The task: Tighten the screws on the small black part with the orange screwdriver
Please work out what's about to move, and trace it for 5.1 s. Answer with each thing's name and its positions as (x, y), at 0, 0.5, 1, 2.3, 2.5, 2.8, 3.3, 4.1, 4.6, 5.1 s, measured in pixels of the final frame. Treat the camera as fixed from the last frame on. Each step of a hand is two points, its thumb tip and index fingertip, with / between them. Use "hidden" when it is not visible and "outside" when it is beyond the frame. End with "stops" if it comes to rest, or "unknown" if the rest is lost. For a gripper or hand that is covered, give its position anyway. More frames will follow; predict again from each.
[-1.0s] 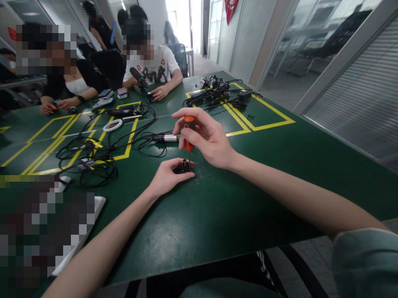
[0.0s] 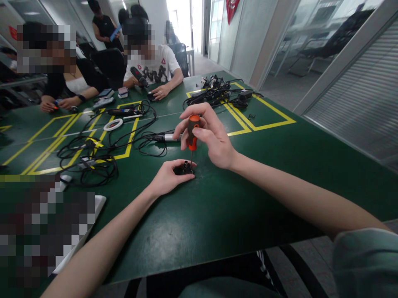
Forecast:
left hand: (196, 177)/(196, 167) (196, 176)/(196, 167) (195, 175)/(196, 169) (191, 174)/(196, 168) (188, 173)/(196, 169) (193, 177)/(194, 171) (195, 176)/(195, 169) (193, 177)/(196, 170) (199, 178)/(196, 164) (198, 178)/(190, 169)
right hand: (188, 128)/(181, 121) (186, 130)/(181, 126) (178, 135)/(167, 122) (187, 128)/(171, 120) (187, 128)/(173, 119) (188, 127)/(173, 120) (178, 132)/(170, 116) (187, 127)/(177, 119) (184, 135)/(181, 124) (184, 135)/(179, 125)

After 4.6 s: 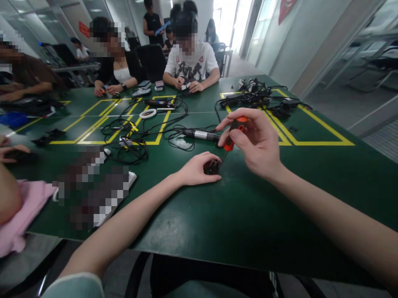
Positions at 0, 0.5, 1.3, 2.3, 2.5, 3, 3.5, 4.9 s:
right hand: (227, 131)/(226, 120) (227, 131)/(224, 120) (225, 133)/(221, 122) (226, 130)/(223, 128) (233, 124)/(219, 123) (236, 128)/(216, 124) (230, 135)/(211, 128) (220, 137)/(209, 125)

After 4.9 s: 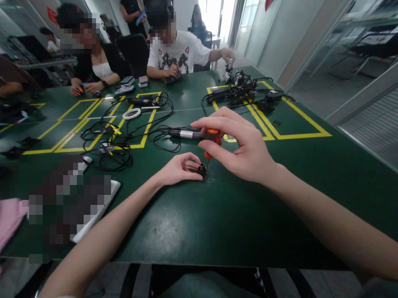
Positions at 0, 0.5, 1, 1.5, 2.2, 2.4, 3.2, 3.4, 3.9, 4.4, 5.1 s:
orange and black screwdriver: (211, 145) (212, 144) (211, 142) (211, 143) (218, 144) (214, 148) (217, 141) stops
left hand: (204, 182)/(201, 166) (204, 181)/(201, 172) (201, 181)/(205, 169) (206, 182)/(202, 170) (205, 180)/(204, 170) (206, 180)/(204, 165) (205, 181)/(201, 169) (204, 180)/(197, 171) (203, 174)/(206, 166) (203, 179)/(206, 168) (203, 183)/(202, 166)
right hand: (200, 142)/(187, 130) (204, 141)/(196, 137) (210, 142)/(192, 129) (210, 134)/(194, 129) (222, 125)/(209, 137) (209, 136)/(202, 137) (220, 122)/(201, 133) (225, 119)/(214, 129) (232, 107)/(210, 138) (223, 118)/(216, 133) (220, 119)/(220, 132)

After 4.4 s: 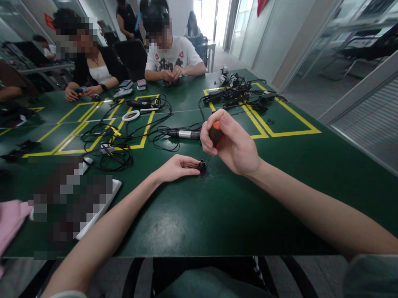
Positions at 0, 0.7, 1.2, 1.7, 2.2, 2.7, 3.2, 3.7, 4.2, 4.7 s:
right hand: (216, 115)/(212, 131) (214, 116)/(215, 129) (223, 106)/(208, 132) (218, 109)/(211, 134) (220, 111)/(212, 132) (219, 112)/(214, 132) (219, 111)/(213, 134) (222, 114)/(212, 136) stops

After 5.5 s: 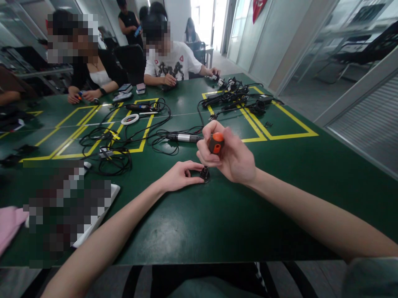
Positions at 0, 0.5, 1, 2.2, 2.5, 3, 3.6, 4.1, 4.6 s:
right hand: (222, 121)/(209, 142) (224, 115)/(211, 150) (219, 115)/(215, 156) (216, 129)/(213, 145) (222, 115)/(215, 151) (213, 123)/(210, 156) (223, 120)/(212, 146) (218, 121)/(210, 146) (212, 124)/(203, 156)

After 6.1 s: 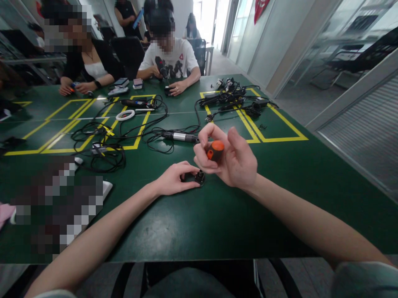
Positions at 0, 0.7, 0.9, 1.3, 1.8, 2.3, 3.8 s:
orange and black screwdriver: (215, 151) (206, 150) (212, 148) (212, 148) (213, 150) (213, 149) (213, 146)
right hand: (221, 125)/(207, 149) (208, 131)/(201, 150) (219, 124)/(206, 148) (212, 128)/(205, 153) (217, 121)/(207, 158) (224, 118)/(203, 151) (217, 126)/(208, 145)

